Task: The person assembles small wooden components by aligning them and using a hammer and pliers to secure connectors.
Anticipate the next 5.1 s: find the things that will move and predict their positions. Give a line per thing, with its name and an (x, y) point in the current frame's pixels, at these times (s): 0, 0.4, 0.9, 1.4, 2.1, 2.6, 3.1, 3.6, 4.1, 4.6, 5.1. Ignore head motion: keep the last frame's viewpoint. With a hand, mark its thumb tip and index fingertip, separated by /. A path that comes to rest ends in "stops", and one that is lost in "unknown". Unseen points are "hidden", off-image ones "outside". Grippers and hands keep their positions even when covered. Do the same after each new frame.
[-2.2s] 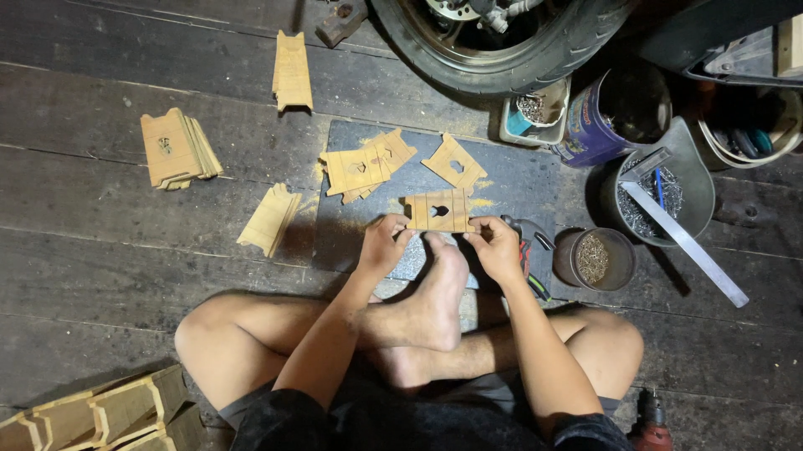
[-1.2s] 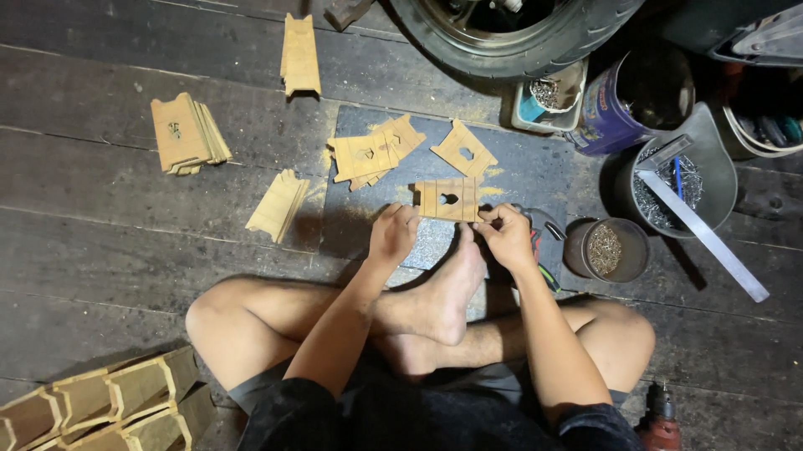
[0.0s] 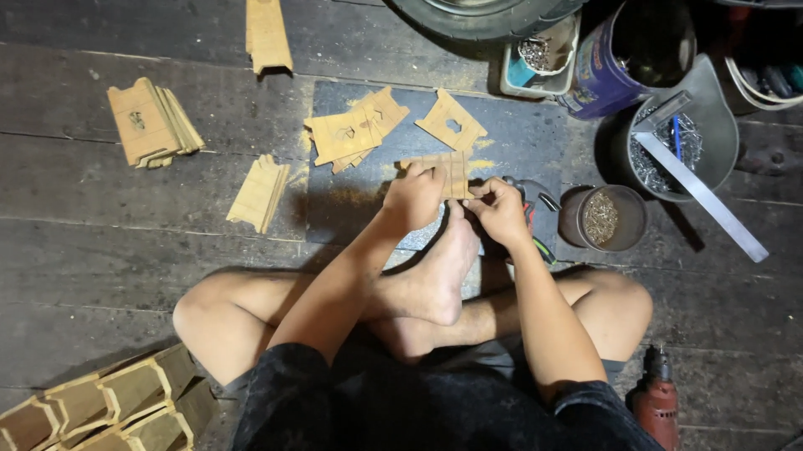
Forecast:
right hand: (467, 203)/(476, 196) (468, 202)/(475, 193) (467, 203)/(474, 193) (496, 203)/(506, 180) (467, 202)/(466, 180) (466, 202)/(470, 194) (468, 204)/(473, 194) (467, 204)/(474, 197) (493, 205)/(504, 184) (592, 221)/(589, 218) (602, 217)/(602, 221)

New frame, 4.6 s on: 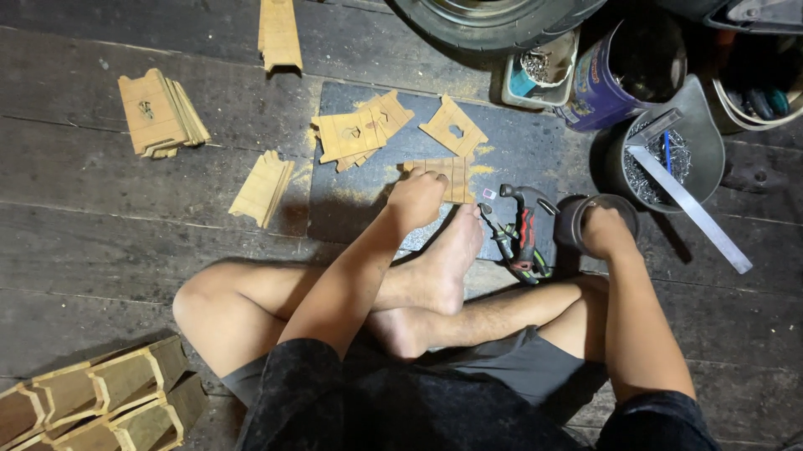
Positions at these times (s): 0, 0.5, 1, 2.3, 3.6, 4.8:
right hand: (587, 229)/(584, 227) (598, 226)/(597, 231) (599, 228)/(600, 235) (600, 227)/(595, 220) (472, 205)/(469, 189) (465, 212)/(478, 183)

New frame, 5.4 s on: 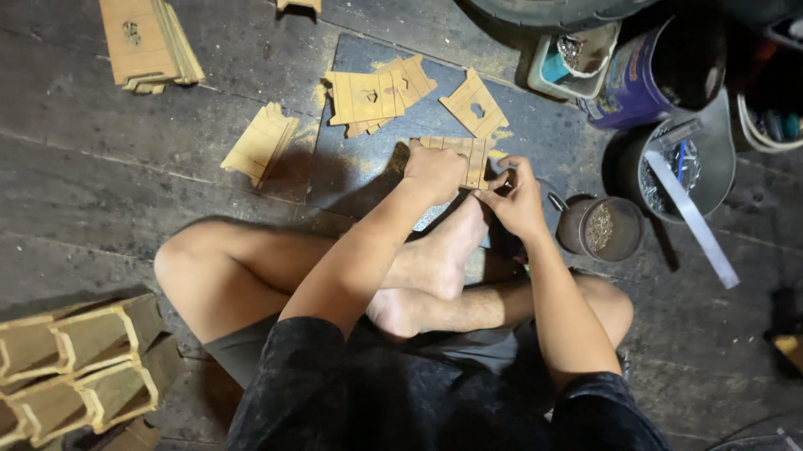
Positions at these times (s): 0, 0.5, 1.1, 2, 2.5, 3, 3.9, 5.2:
claw hammer with red and black handle: (540, 214) (540, 214) (540, 214) (536, 212) (535, 212) (541, 212) (511, 203) (500, 204)
right hand: (479, 193)/(501, 164) (480, 194)/(499, 167) (479, 194)/(495, 173) (480, 198)/(504, 167) (508, 221)/(528, 218) (529, 219)/(537, 211) (501, 224)/(521, 192) (501, 230)/(510, 188)

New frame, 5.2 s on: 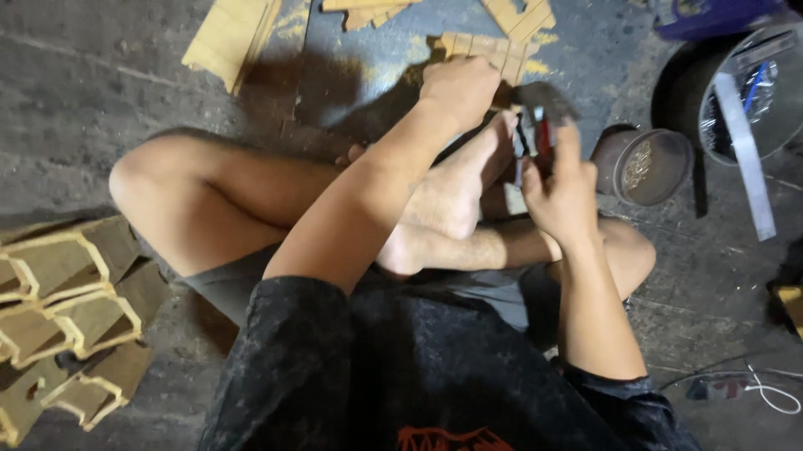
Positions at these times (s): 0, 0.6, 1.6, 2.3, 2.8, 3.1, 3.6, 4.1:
claw hammer with red and black handle: (545, 133) (546, 135) (533, 148) (528, 143) (525, 137) (538, 145) (536, 149) (586, 191)
left hand: (473, 98)/(481, 100) (471, 95)/(480, 101) (469, 95)/(478, 97) (466, 92)/(481, 96) (480, 92)/(482, 98) (477, 94)/(478, 100) (461, 103)/(465, 100) (463, 96)/(465, 89)
right hand: (533, 165)/(554, 111) (528, 169)/(547, 136) (523, 175)/(531, 122) (519, 173)/(530, 123) (511, 166)/(528, 139) (522, 166)/(537, 135) (517, 169)/(531, 139) (555, 193)/(585, 161)

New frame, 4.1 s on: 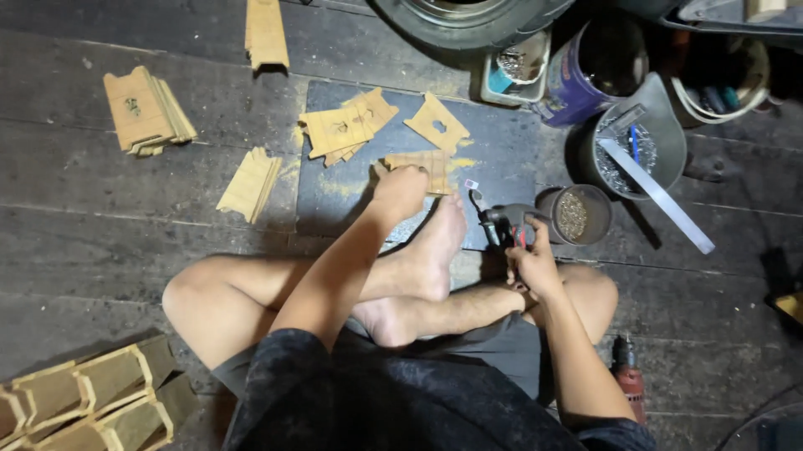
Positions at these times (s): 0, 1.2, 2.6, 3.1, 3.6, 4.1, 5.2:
wooden panel with apple-shaped cutout: (420, 170) (375, 191) (413, 174) (414, 173) (407, 169) (409, 169) (416, 176)
claw hammer with red and black handle: (521, 238) (489, 224) (489, 224) (489, 224) (489, 224) (489, 224) (508, 234)
left hand: (415, 193)/(417, 189) (349, 210)/(346, 194) (387, 190)/(385, 184) (387, 188)/(385, 188) (388, 190)/(386, 188) (392, 190)/(387, 192) (401, 193)/(388, 183)
right hand: (510, 250)/(524, 220) (538, 214)/(530, 214) (592, 207)/(594, 200) (588, 205)/(590, 204) (409, 184)/(403, 176) (404, 185)/(398, 173) (484, 253)/(519, 231)

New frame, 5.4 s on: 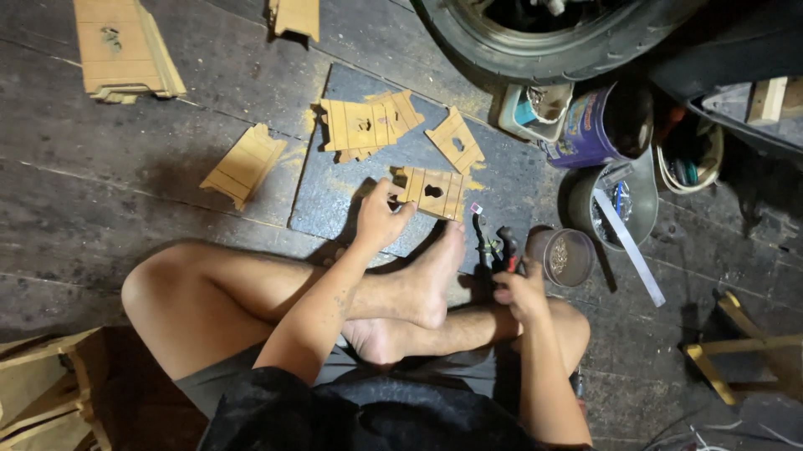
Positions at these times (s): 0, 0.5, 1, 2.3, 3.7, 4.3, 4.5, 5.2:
claw hammer with red and black handle: (511, 259) (482, 221) (452, 219) (443, 219) (453, 227) (439, 230) (447, 237) (463, 239)
right hand: (493, 274)/(522, 260) (466, 244)/(486, 207) (447, 240)/(451, 203) (436, 238)/(436, 201) (440, 242)/(452, 227) (431, 246)/(438, 228) (431, 240)/(442, 239) (451, 249)/(463, 237)

